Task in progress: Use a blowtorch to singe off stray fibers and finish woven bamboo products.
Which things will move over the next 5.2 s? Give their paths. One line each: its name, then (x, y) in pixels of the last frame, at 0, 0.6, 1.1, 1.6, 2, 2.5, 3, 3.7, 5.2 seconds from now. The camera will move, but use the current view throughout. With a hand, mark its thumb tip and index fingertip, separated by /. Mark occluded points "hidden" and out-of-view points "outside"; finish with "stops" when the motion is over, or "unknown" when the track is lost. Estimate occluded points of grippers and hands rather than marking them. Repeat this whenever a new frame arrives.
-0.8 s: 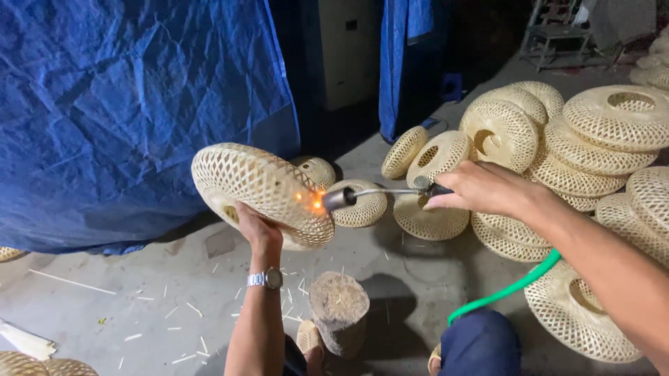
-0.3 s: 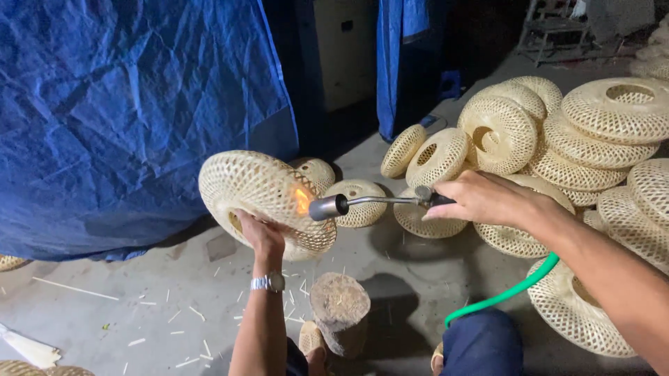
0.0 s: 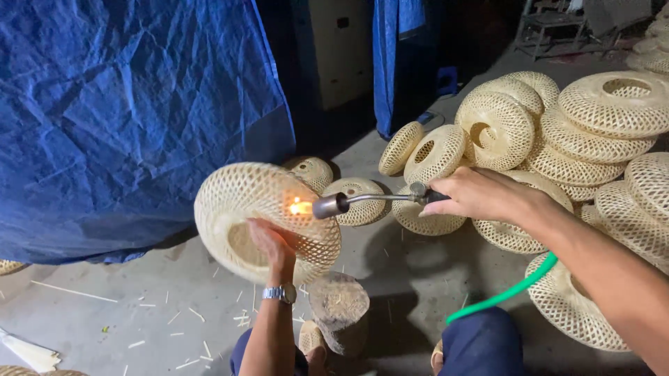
woven bamboo lampshade: (268, 223) (275, 235) (278, 210) (264, 210) (266, 202) (275, 213) (269, 205) (282, 202) (277, 202)
blowtorch with green hose: (392, 197) (396, 198) (394, 207) (399, 207) (403, 203) (400, 208) (397, 203) (408, 202) (409, 215)
left hand: (243, 215)/(263, 214) (249, 222)/(260, 212) (243, 223)/(258, 208) (241, 218)/(248, 207) (241, 218)/(255, 207) (240, 216)/(253, 198) (259, 219)/(274, 221) (246, 213)/(267, 205) (244, 213)/(263, 200)
right hand: (422, 213)/(431, 198) (426, 215)/(445, 205) (428, 222)/(442, 212) (436, 227)/(451, 214) (437, 224)/(453, 215) (433, 228)/(447, 216) (431, 225)/(447, 215) (442, 229)/(460, 222) (440, 237)/(458, 229)

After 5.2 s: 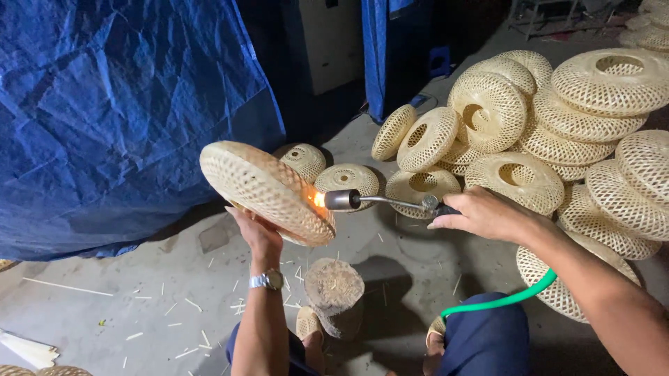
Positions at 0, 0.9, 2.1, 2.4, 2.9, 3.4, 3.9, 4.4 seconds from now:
woven bamboo lampshade: (268, 193) (281, 216) (284, 209) (290, 213) (291, 208) (291, 218) (271, 215) (272, 214)
blowtorch with green hose: (403, 204) (397, 200) (395, 201) (398, 199) (398, 199) (404, 188) (384, 199) (371, 184)
left hand: (233, 207)/(252, 192) (244, 213)/(262, 209) (240, 215)/(269, 206) (247, 213)/(276, 212) (258, 215)/(274, 218) (277, 223)/(281, 220) (313, 228)/(301, 229) (325, 243)/(310, 227)
right hand: (435, 225)/(454, 216) (433, 224)/(446, 212) (432, 222)/(445, 206) (436, 222)/(445, 207) (434, 222)/(454, 211) (441, 211)/(454, 203) (418, 223)/(434, 211) (402, 213)/(423, 201)

